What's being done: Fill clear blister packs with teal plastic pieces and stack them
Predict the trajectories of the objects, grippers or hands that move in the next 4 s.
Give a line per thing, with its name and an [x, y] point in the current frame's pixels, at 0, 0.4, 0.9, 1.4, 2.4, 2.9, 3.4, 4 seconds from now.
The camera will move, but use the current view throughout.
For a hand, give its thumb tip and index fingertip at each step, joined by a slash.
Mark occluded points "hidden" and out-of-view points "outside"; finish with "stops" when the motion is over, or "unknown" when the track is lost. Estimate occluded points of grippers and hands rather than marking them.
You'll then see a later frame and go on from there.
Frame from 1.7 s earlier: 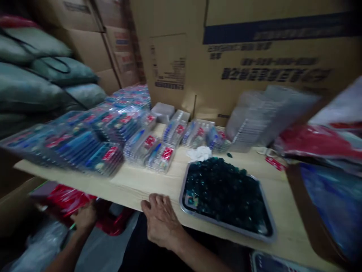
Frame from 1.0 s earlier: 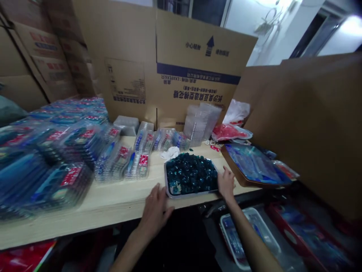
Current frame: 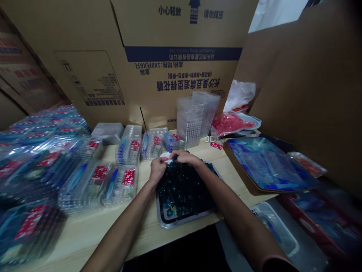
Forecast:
tray of teal plastic pieces: [187, 192] [187, 192] [187, 192] [187, 192] [199, 184] [199, 181] stops
crumpled white cloth: [166, 157] [163, 161] [182, 135] [199, 148] stops
left hand: [166, 162]/[167, 159] [161, 163]/[158, 159] [173, 132]/[173, 134] [178, 159]/[176, 157] [201, 216]/[192, 185] [152, 181]/[157, 178] [189, 177]/[192, 176] [152, 205]/[153, 198]
right hand: [179, 162]/[170, 159] [194, 163]/[185, 162] unknown

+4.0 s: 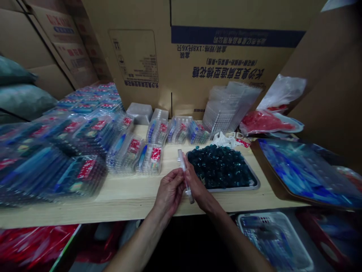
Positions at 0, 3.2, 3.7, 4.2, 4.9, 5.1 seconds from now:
clear blister pack: hidden [202, 162] [176, 161] stops
clear blister pack: hidden hidden hidden hidden [137, 197] [117, 200]
clear blister pack: [185, 175] [221, 156] [209, 163] [196, 169] [197, 170] [171, 200]
left hand: [185, 175]/[183, 170] [194, 155]/[191, 161] [207, 170]/[207, 171] [205, 173]/[205, 175] [121, 209]/[124, 207] [115, 210]/[101, 202]
right hand: [185, 171]/[181, 154] [215, 159]/[220, 143] unknown

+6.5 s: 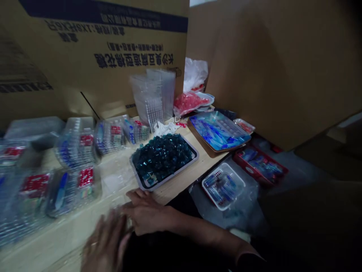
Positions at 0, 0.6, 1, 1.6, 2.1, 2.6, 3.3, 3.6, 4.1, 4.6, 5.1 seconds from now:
small teal plastic piece: hidden hidden hidden hidden [91, 217] [96, 216] [103, 213] [104, 218] [99, 214] [102, 209] [102, 209]
small teal plastic piece: hidden hidden hidden hidden hidden hidden [111, 211] [104, 218] stops
left hand: [123, 236]/[122, 215] [119, 222]/[121, 210] [145, 173]/[150, 169] [142, 169]/[147, 166] [85, 221]/[89, 211] [102, 212]/[108, 205] [95, 218]/[99, 207] [100, 220]/[103, 213] [91, 223]/[88, 218] [99, 225]/[105, 218] [102, 224]/[111, 210]
right hand: [132, 223]/[123, 213] [168, 154]/[162, 147] [168, 150]/[164, 148] [161, 163]/[159, 159] [125, 235]/[107, 241] [126, 233]/[110, 242] [116, 216]/[107, 205] [112, 222]/[97, 207] [112, 232]/[85, 229] [156, 168]/[152, 157] [157, 167]/[154, 162]

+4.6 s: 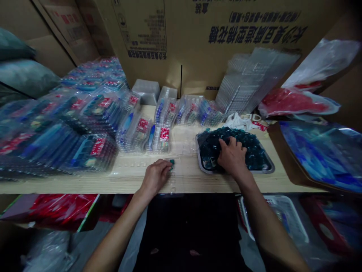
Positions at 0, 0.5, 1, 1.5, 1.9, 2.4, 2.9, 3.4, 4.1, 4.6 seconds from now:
small teal plastic piece: hidden hidden hidden hidden hidden hidden hidden [213, 125] [202, 137] [187, 147]
left hand: [169, 168]/[173, 166] [169, 169]/[177, 164] [211, 147]/[216, 146] [212, 144]/[219, 142] [216, 138]/[213, 133] [209, 128]/[207, 125] [223, 135]/[220, 129] [212, 125]/[211, 121] [202, 138]/[204, 134] [188, 148]/[184, 146]
right hand: [222, 151]/[220, 140] [223, 151]/[220, 145] [229, 141]/[225, 141] [241, 137]/[238, 136] [223, 138]/[220, 132] [224, 135]/[223, 139] [221, 133]/[218, 136] [229, 143]/[227, 146] [207, 151]/[200, 134] [193, 155]/[187, 151]

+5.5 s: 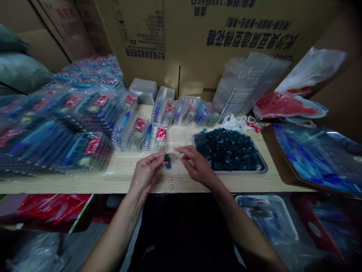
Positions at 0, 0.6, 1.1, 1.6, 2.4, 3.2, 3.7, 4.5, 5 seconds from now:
small teal plastic piece: [167, 159] hidden hidden [170, 171] [170, 171] [170, 171] [170, 171] [170, 171] hidden
small teal plastic piece: hidden hidden [185, 152] [166, 154] [174, 156] [174, 160] [134, 145] [170, 173] [172, 169]
small teal plastic piece: hidden hidden [189, 150] [197, 151] [180, 156] [178, 161] [186, 196] [176, 186] [180, 179]
left hand: [166, 158]/[163, 155] [169, 176]/[176, 175] [187, 157]/[184, 149] [168, 156]/[166, 151] [175, 157]/[171, 154] [177, 163]/[177, 160] [140, 148]/[140, 139] [168, 179]/[173, 176] unknown
right hand: [187, 158]/[181, 152] [226, 146]/[225, 142] [189, 153]/[187, 146] [190, 153]/[190, 151] [186, 158]/[185, 155] [183, 166]/[179, 163] [187, 189]/[185, 197] [178, 195]/[173, 194] unknown

